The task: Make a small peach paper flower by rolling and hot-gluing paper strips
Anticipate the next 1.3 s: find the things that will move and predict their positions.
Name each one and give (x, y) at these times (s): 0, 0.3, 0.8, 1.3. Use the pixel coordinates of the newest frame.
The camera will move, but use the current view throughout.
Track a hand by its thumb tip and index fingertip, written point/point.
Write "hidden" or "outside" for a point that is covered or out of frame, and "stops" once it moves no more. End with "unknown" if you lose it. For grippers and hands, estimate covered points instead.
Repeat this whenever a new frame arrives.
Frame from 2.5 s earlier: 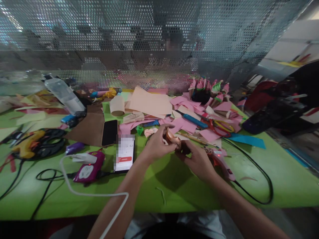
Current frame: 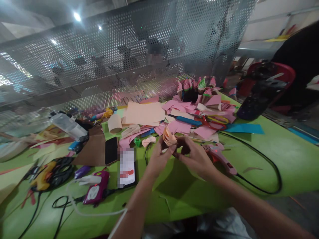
right hand: (175, 152)/(175, 143) (178, 147)/(178, 145) (186, 140)/(184, 140) (220, 161)/(226, 163)

